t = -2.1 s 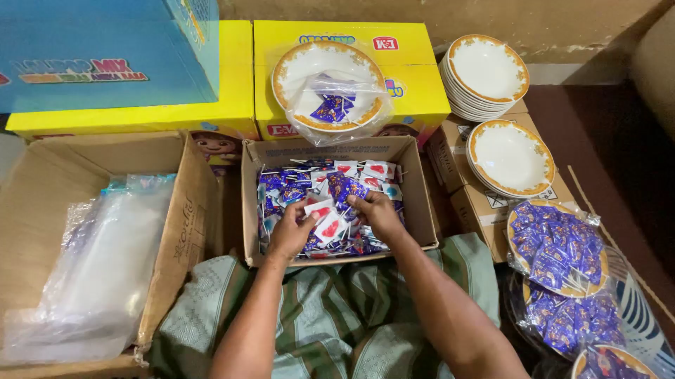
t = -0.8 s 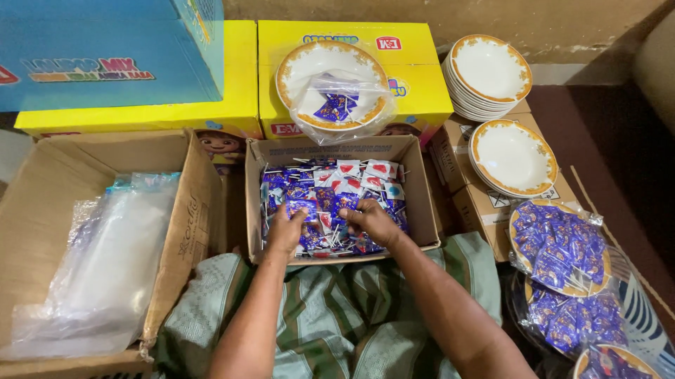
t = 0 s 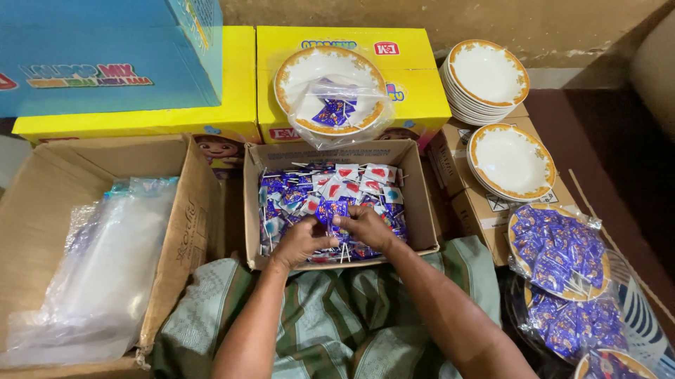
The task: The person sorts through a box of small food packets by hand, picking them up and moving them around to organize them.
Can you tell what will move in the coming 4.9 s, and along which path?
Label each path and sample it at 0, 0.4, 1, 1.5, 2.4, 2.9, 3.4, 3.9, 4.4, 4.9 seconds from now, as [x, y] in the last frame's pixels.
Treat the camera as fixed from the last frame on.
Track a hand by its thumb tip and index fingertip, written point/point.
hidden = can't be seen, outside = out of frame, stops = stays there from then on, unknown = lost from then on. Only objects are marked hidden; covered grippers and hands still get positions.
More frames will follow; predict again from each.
bunch of purple-wrapped lollipops: [332, 214] [333, 214] [299, 205] [286, 202] [299, 207] [294, 205] [295, 204] [310, 208] stops
left hand: [340, 244]/[335, 223] [339, 236]/[333, 228] [304, 213]/[294, 229] [293, 210]/[288, 222] [304, 214]/[300, 223] [305, 214]/[295, 228] [302, 215]/[296, 228] [310, 219]/[308, 226] [303, 214]/[301, 218] [310, 216]/[304, 217]
right hand: [331, 220]/[345, 228] [334, 217]/[348, 227] [342, 215]/[341, 209] [320, 225]/[325, 214] [321, 209]/[322, 209] [341, 212]/[345, 196] [355, 195]/[358, 187] [329, 203]/[326, 191] [319, 230]/[328, 223] [321, 226]/[328, 235]

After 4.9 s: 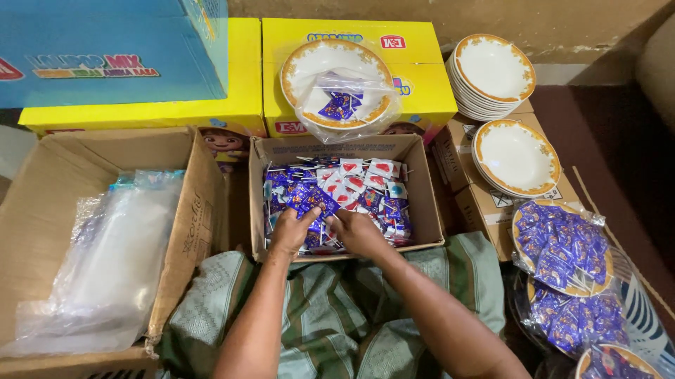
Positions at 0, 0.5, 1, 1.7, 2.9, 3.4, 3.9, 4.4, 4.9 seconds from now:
bunch of purple-wrapped lollipops: [313, 201] [318, 204] [324, 205] [325, 204] [323, 209] [328, 207] [366, 117] [336, 101] [338, 76]
left hand: [314, 212]/[308, 213] [314, 214]/[308, 219] [315, 212]/[313, 224] [325, 216]/[321, 201] [323, 210]/[316, 200] [323, 210]/[319, 202] [317, 204]/[321, 202] [324, 211]/[326, 207] [321, 209]/[321, 213]
right hand: [326, 222]/[332, 231] [335, 225]/[336, 237] [343, 228]/[340, 234] [341, 223]/[338, 232] [337, 228]/[339, 234] [347, 230]/[346, 240] [381, 139]/[377, 146] [344, 106]/[348, 111] [308, 94]/[335, 93]

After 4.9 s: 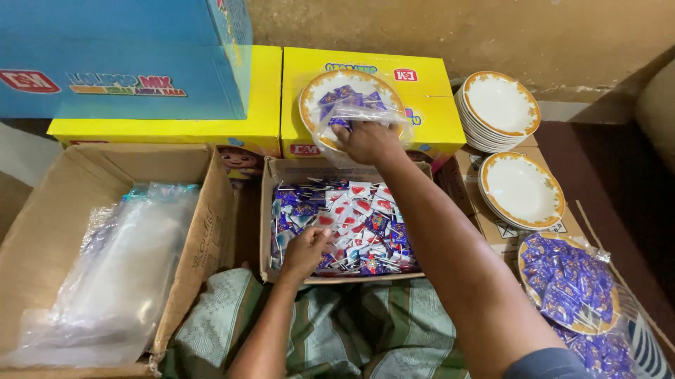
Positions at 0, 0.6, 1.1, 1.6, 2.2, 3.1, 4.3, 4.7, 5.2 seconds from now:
bunch of purple-wrapped lollipops: hidden hidden [333, 223] [348, 218] [334, 224] [314, 217] [301, 212] [295, 214] [296, 215]
left hand: [331, 230]/[330, 234] [290, 225]/[295, 224] [295, 223]/[298, 227] [322, 242]/[320, 229] [317, 235]/[314, 229] [316, 232]/[309, 224] [308, 221]/[299, 220] [304, 222]/[297, 223] [305, 226]/[298, 225]
right hand: [328, 120]/[351, 120] [329, 243]/[324, 242] [331, 240]/[336, 236] [348, 221]/[346, 233] [346, 229]/[348, 215] [348, 206]/[347, 205] [314, 240]/[314, 240] [330, 249]/[333, 243] [352, 240]/[350, 237]

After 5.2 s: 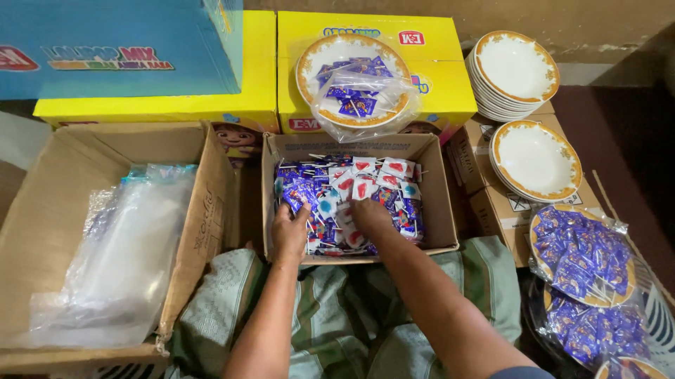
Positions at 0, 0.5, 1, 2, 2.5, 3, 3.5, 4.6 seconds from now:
bunch of purple-wrapped lollipops: [298, 194] [307, 189] [305, 189] [297, 191] [294, 192] [290, 194] [294, 194] [364, 119]
left hand: [307, 204]/[301, 204] [313, 199]/[306, 199] [306, 208]/[304, 212] [307, 204]/[305, 206] [302, 204]/[299, 204] [300, 203]/[299, 203] [301, 200]/[299, 202] [368, 144]/[362, 152]
right hand: [357, 217]/[355, 214] [330, 213]/[331, 207] [325, 221]/[325, 217] [372, 195]/[369, 200] [339, 225]/[348, 221] [345, 215]/[344, 214] [364, 206]/[362, 206] [396, 124]/[393, 131]

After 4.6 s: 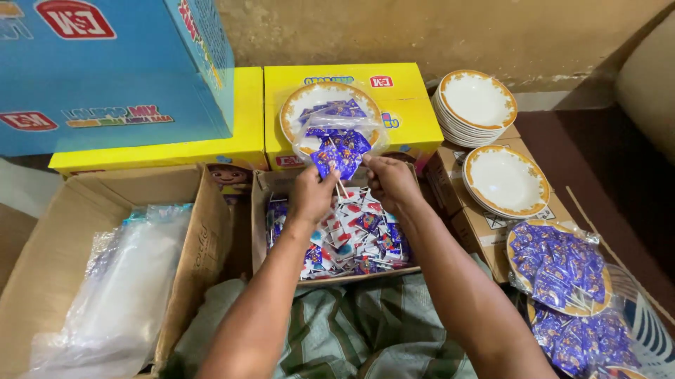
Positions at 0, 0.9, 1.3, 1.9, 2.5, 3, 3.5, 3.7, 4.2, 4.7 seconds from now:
bunch of purple-wrapped lollipops: [340, 154] [327, 138] stops
bunch of purple-wrapped lollipops: hidden hidden hidden hidden [351, 219] [318, 227] [296, 229] [306, 222] [304, 223] [311, 216]
left hand: [343, 175]/[339, 183] [293, 224]/[295, 231] [300, 238]/[301, 244] [313, 245]/[307, 250] [314, 243]/[313, 245] [313, 238]/[310, 235] [301, 236]/[287, 228] [303, 236]/[291, 224] [299, 233]/[293, 230] [305, 229]/[300, 228]
right hand: [367, 157]/[365, 163] [318, 157]/[319, 145] [349, 180]/[353, 193] [347, 219]/[356, 192] [354, 226]/[359, 229] [321, 234]/[326, 246] [345, 218]/[344, 211] [320, 232]/[318, 228] [306, 239]/[313, 241] [319, 238]/[317, 244]

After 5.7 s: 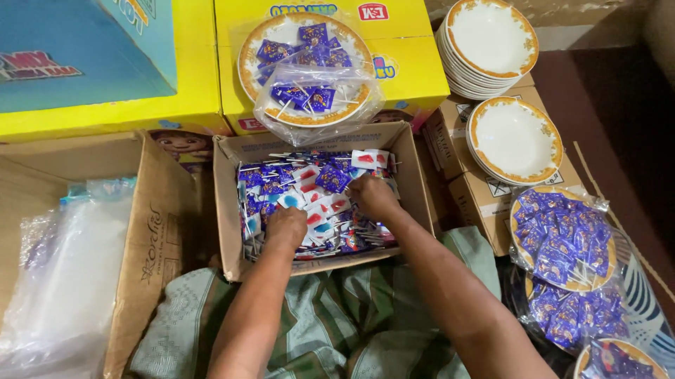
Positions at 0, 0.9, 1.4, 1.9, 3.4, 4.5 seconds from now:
bunch of purple-wrapped lollipops: [336, 176] [342, 190] [336, 174] [300, 187] [304, 186] [305, 188]
left hand: [298, 220]/[300, 224] [292, 207]/[294, 199] [300, 209]/[297, 192] [307, 206]/[300, 197] [298, 201]/[299, 196] [305, 201]/[302, 199]
right hand: [352, 192]/[349, 190] [365, 202]/[365, 204] [347, 197]/[350, 207] [317, 212]/[321, 223] [317, 214]/[321, 220] [314, 211]/[314, 209]

